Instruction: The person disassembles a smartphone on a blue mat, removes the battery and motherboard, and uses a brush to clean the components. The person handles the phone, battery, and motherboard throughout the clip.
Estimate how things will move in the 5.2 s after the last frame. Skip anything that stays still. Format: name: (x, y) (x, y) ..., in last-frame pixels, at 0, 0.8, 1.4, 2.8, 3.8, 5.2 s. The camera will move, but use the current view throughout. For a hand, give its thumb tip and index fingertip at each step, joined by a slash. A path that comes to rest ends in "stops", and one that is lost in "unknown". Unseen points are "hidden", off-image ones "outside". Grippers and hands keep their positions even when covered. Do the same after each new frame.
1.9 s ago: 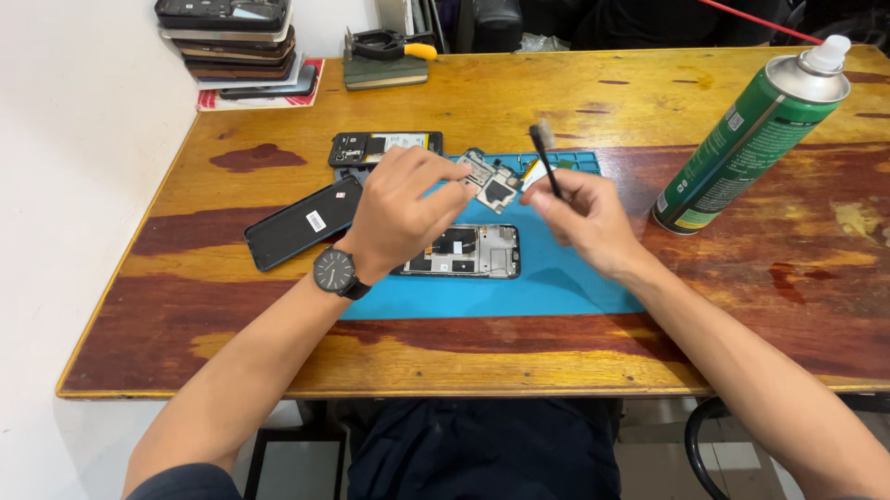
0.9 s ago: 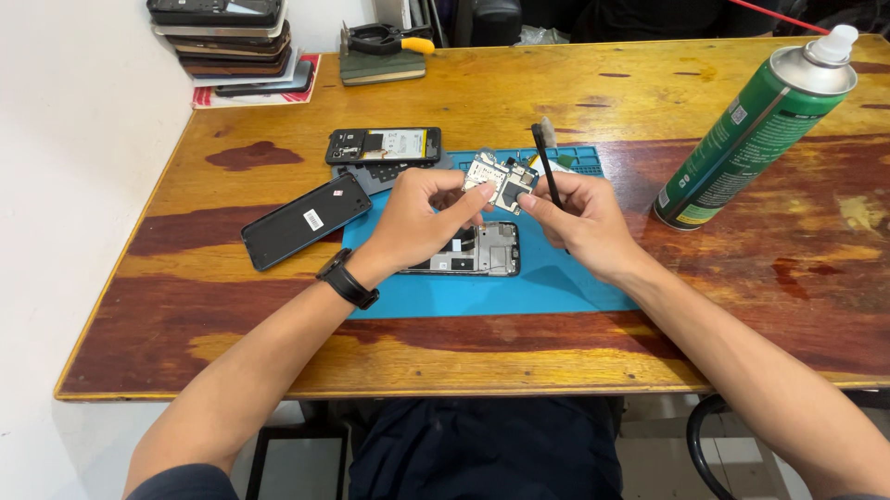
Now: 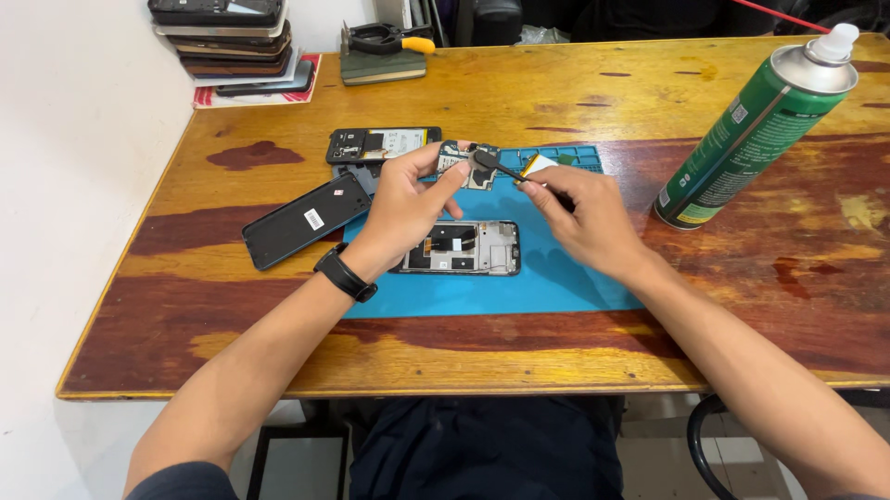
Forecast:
phone motherboard: (467, 164) (469, 166) (476, 175) (516, 188) (460, 167) (481, 189)
black toothbrush: (520, 178) (520, 172) (515, 174) (549, 160) (517, 178) (515, 178)
left hand: (467, 168)/(476, 152) (470, 169)/(480, 161) (474, 180)/(484, 174) (484, 217)/(517, 184) (465, 164)/(469, 149) (485, 186)/(487, 175)
right hand: (528, 188)/(526, 183) (526, 183)/(529, 182) (521, 185)/(525, 179) (527, 191)/(526, 205) (520, 191)/(521, 188) (519, 189)/(516, 177)

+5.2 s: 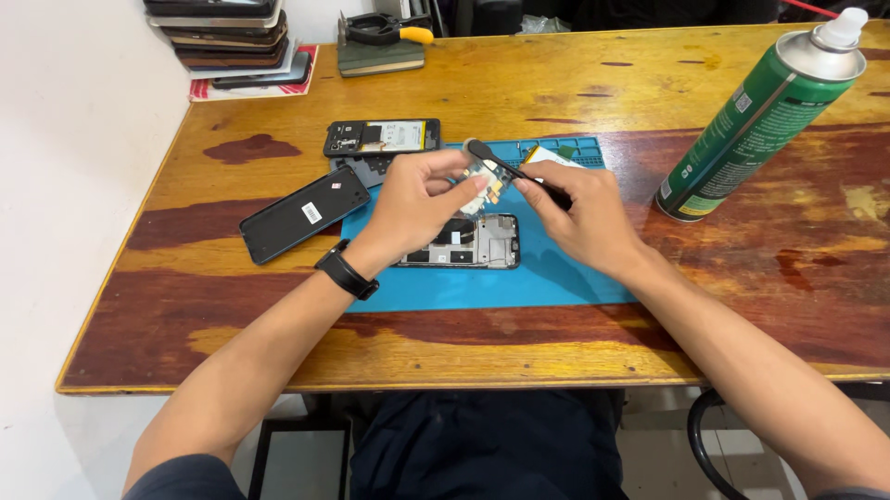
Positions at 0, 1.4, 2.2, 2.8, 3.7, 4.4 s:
phone motherboard: (481, 183) (459, 155) (477, 166) (479, 167) (479, 166) (472, 156)
left hand: (485, 181)/(488, 169) (464, 165)/(455, 113) (471, 184)/(475, 133) (471, 184)/(474, 138) (471, 185)/(471, 140) (468, 180)/(468, 122)
right hand: (520, 183)/(517, 172) (522, 187)/(528, 185) (521, 190)/(527, 190) (521, 190)/(523, 185) stops

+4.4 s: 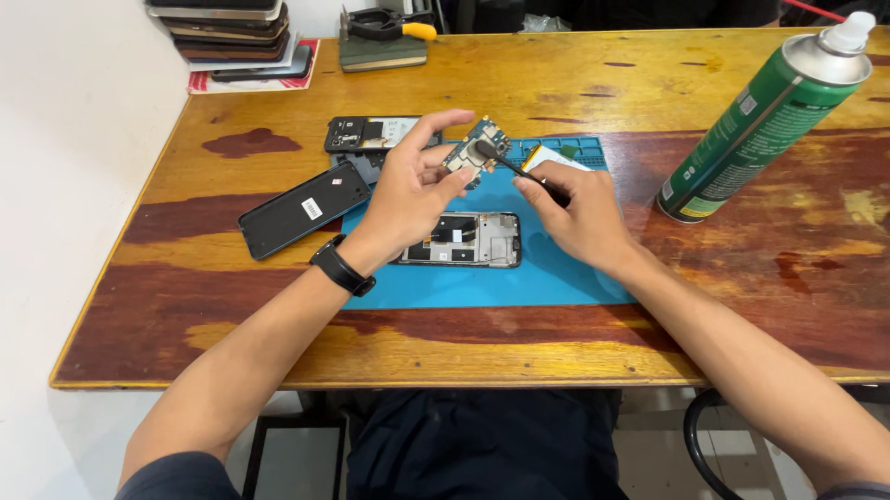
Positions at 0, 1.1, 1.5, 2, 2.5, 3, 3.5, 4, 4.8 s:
phone motherboard: (476, 153) (463, 138) (456, 136) (448, 139) (451, 146) (456, 150) (458, 153) (437, 136) (456, 154)
black toothbrush: (520, 172) (516, 176) (539, 158) (527, 167) (520, 179) (525, 163) (507, 184) (518, 175) (524, 174)
left hand: (471, 177)/(472, 119) (443, 138)/(453, 129) (439, 137)/(445, 126) (456, 141)/(449, 128) (459, 147)/(458, 133) (465, 149)/(459, 139) (469, 159)/(455, 138) (450, 139)/(439, 120) (455, 158)/(462, 141)
right hand: (518, 186)/(520, 182) (511, 190)/(516, 186) (538, 166)/(543, 174) (525, 180)/(530, 183) (519, 190)/(525, 193) (527, 173)/(524, 192) (516, 187)/(507, 220) (523, 180)/(513, 211) (532, 183)/(512, 189)

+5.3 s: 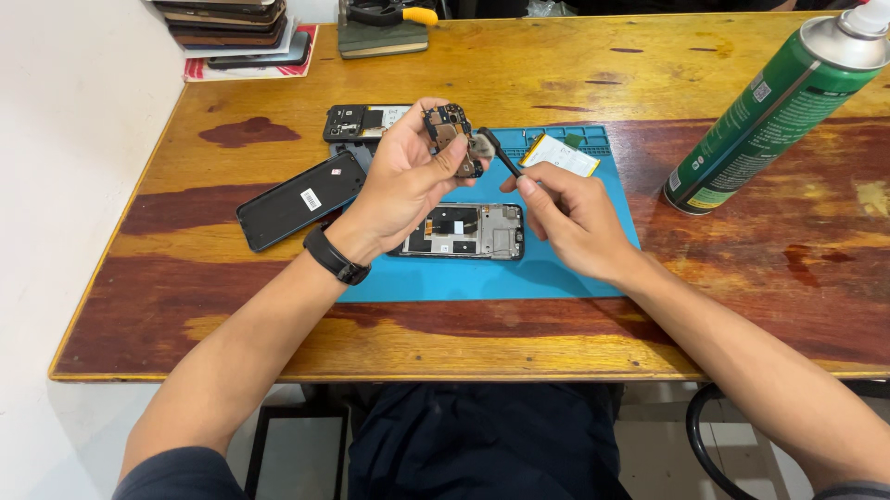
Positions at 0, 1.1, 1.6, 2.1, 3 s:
black toothbrush: (516, 172) (517, 171) (525, 158) (528, 161) (529, 151)
left hand: (460, 141)/(461, 120) (462, 144)/(463, 124) (470, 146)/(466, 128) stops
right hand: (523, 183)/(508, 194) (525, 180)/(510, 194) (532, 172)/(516, 181) (527, 170)/(528, 161) (535, 160)/(523, 170)

